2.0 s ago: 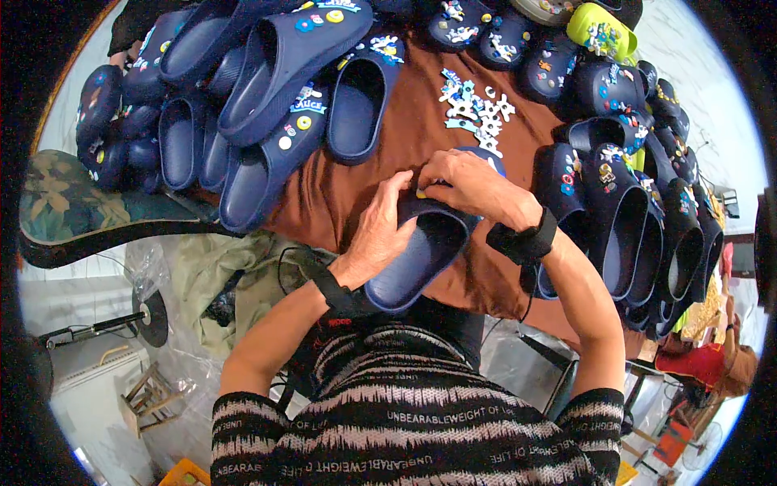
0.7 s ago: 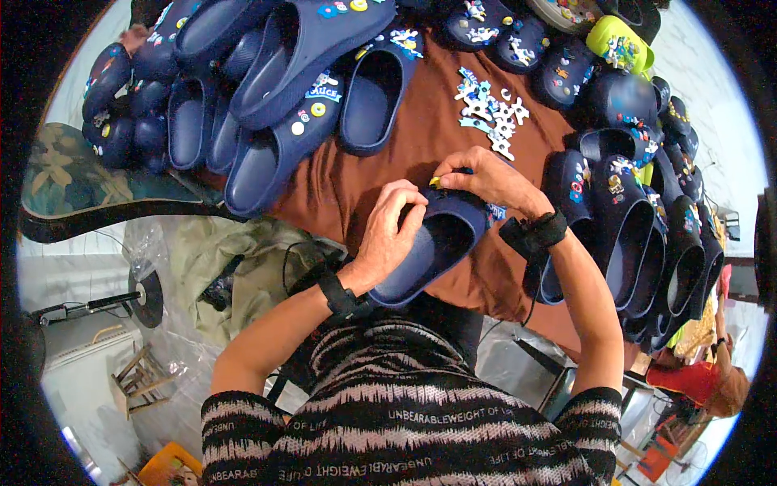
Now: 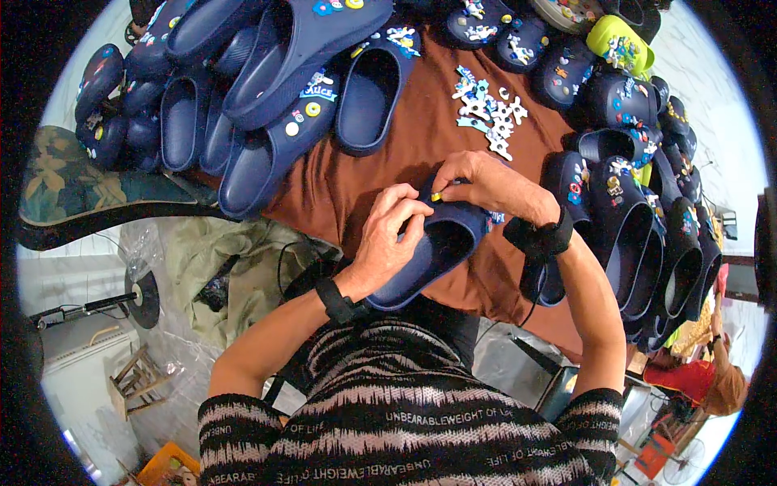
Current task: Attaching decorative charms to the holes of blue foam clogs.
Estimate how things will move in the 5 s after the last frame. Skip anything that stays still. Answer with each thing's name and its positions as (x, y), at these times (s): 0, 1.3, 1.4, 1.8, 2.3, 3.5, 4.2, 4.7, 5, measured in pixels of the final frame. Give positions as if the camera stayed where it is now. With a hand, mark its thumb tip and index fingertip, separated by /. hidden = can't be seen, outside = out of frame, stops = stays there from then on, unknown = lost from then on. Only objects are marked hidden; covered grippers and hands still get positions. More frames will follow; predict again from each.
round yellow charm: (436, 197) (438, 192) (437, 192) (452, 160) (464, 163) (440, 185) (441, 206) stops
left hand: (418, 218)/(425, 211) (413, 212)/(425, 193) (413, 212)/(424, 193) (414, 205)/(424, 188) (440, 196)/(443, 189) (413, 194)/(418, 189) (425, 218)/(422, 198) (418, 212)/(423, 198) (420, 213)/(424, 196)
right hand: (446, 198)/(437, 191) (453, 193)/(445, 187) (443, 195)/(437, 185) (453, 163)/(452, 166) (465, 164)/(467, 168) (443, 188)/(443, 178) (459, 211)/(445, 207) (445, 216)/(442, 199) (452, 235)/(442, 205)

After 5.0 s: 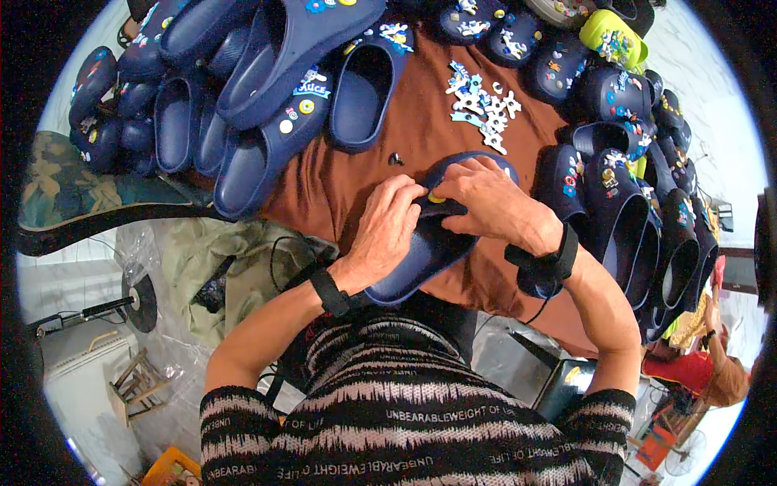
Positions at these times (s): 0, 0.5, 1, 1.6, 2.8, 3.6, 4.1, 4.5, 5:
navy foam clog with charms: (437, 231) (437, 232) (447, 229) (450, 228) (452, 225) (449, 219) stops
small black charm: (396, 159) (396, 159) (396, 159) (396, 159) (396, 159) (420, 163) (438, 166) (441, 160) (444, 184)
left hand: (416, 208)/(419, 191) (420, 211)/(422, 187) (429, 223)/(422, 191) (448, 219)/(425, 181) (436, 217)/(429, 186) (392, 165)/(402, 149) (435, 165)/(440, 146) (431, 162)/(431, 137) (430, 209)/(430, 202)
right hand: (449, 229)/(438, 199) (447, 206)/(434, 195) (436, 201)/(436, 192) (444, 189)/(441, 186) (483, 185)/(459, 176) (467, 190)/(456, 180) (450, 167)/(444, 155) (453, 170)/(450, 160) (455, 185)/(453, 176)

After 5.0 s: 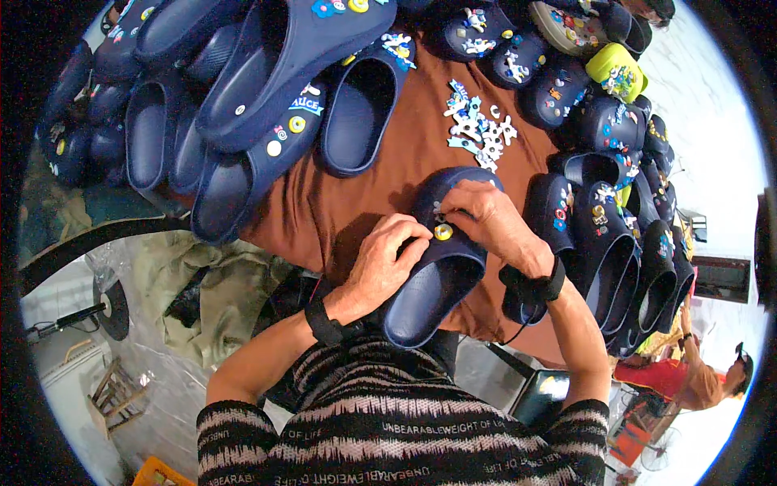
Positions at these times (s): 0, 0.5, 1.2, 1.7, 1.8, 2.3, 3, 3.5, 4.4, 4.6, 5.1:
navy foam clog with charms: (442, 255) (446, 258) (444, 262) (430, 278) (432, 281) (433, 280) (427, 281) (429, 280) (430, 283) (428, 281) (424, 279)
small black charm: (439, 217) hidden hidden (425, 255) (428, 261) (430, 263) (422, 263) (433, 257) (439, 266) stops
left hand: (424, 242)/(424, 234) (418, 237)/(419, 228) (419, 268)/(423, 218) (395, 254)/(384, 221) (402, 254)/(393, 226) (405, 255)/(393, 225) (403, 258)/(393, 226) (421, 251)/(404, 213) (423, 259)/(421, 223) (425, 260)/(419, 222) (419, 257)/(410, 221)
right hand: (451, 218)/(450, 209) (451, 235)/(444, 229) (451, 241)/(439, 233) (448, 277)/(434, 261) (452, 283)/(438, 267) (457, 274)/(441, 262) (453, 274)/(430, 264) (452, 265)/(440, 251) (434, 288)/(446, 271) (436, 284)/(443, 272) (430, 282)/(439, 267)

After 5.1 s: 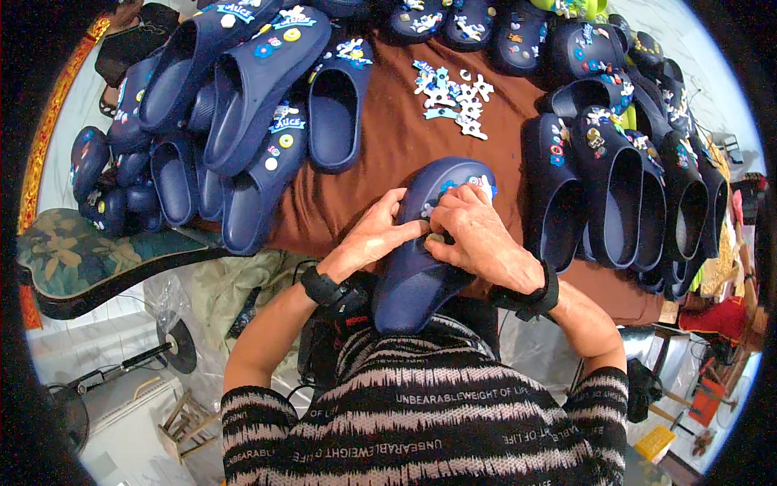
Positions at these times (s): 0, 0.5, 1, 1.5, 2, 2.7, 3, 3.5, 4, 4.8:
small black charm: (432, 221) (431, 217) (429, 221) (424, 222) (428, 217) (435, 210) (445, 195) (437, 210) (445, 190) (417, 178)
left hand: (424, 227)/(414, 198) (419, 219)/(412, 191) (422, 224)/(415, 192) (416, 223)/(414, 196) (414, 224)/(414, 196) (415, 224)/(412, 198) (426, 216)/(414, 201) (425, 210)/(414, 209) (411, 206)/(408, 191) (411, 182)/(410, 182)
right hand: (433, 246)/(439, 230) (448, 230)/(445, 221) (451, 225)/(440, 221) (436, 219)/(428, 218) (440, 226)/(427, 231) (437, 202)/(447, 205) (448, 194)/(452, 199) (443, 214)/(448, 219) (446, 197)/(447, 201) (426, 182)/(423, 179)

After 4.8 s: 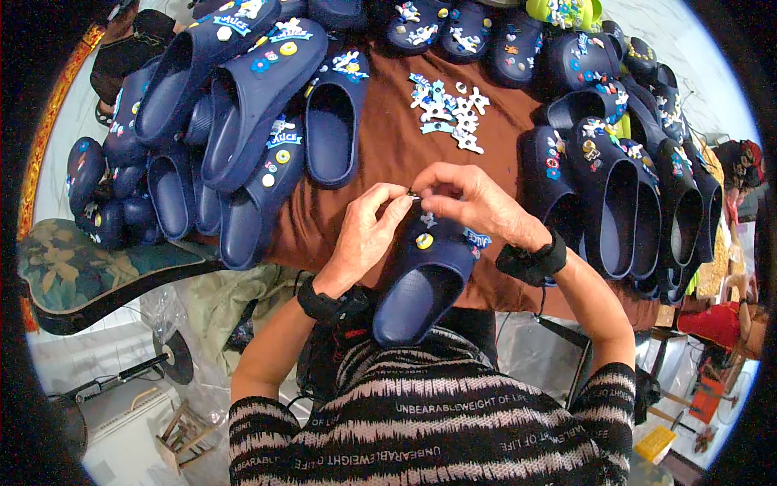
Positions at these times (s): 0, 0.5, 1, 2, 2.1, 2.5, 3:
small black charm: (414, 194) (421, 218) hidden hidden hidden hidden hidden
left hand: (408, 199)/(407, 199) (393, 224)/(394, 215) (398, 228)/(399, 220) (421, 229)/(415, 211) (417, 229)/(411, 211) (451, 249)/(456, 219) (411, 228)/(418, 205)
right hand: (424, 200)/(420, 196) (429, 215)/(428, 210) (442, 239)/(429, 236) (511, 209)/(508, 210) (502, 246)/(506, 252) (470, 277)/(487, 256) (451, 276)/(459, 234)

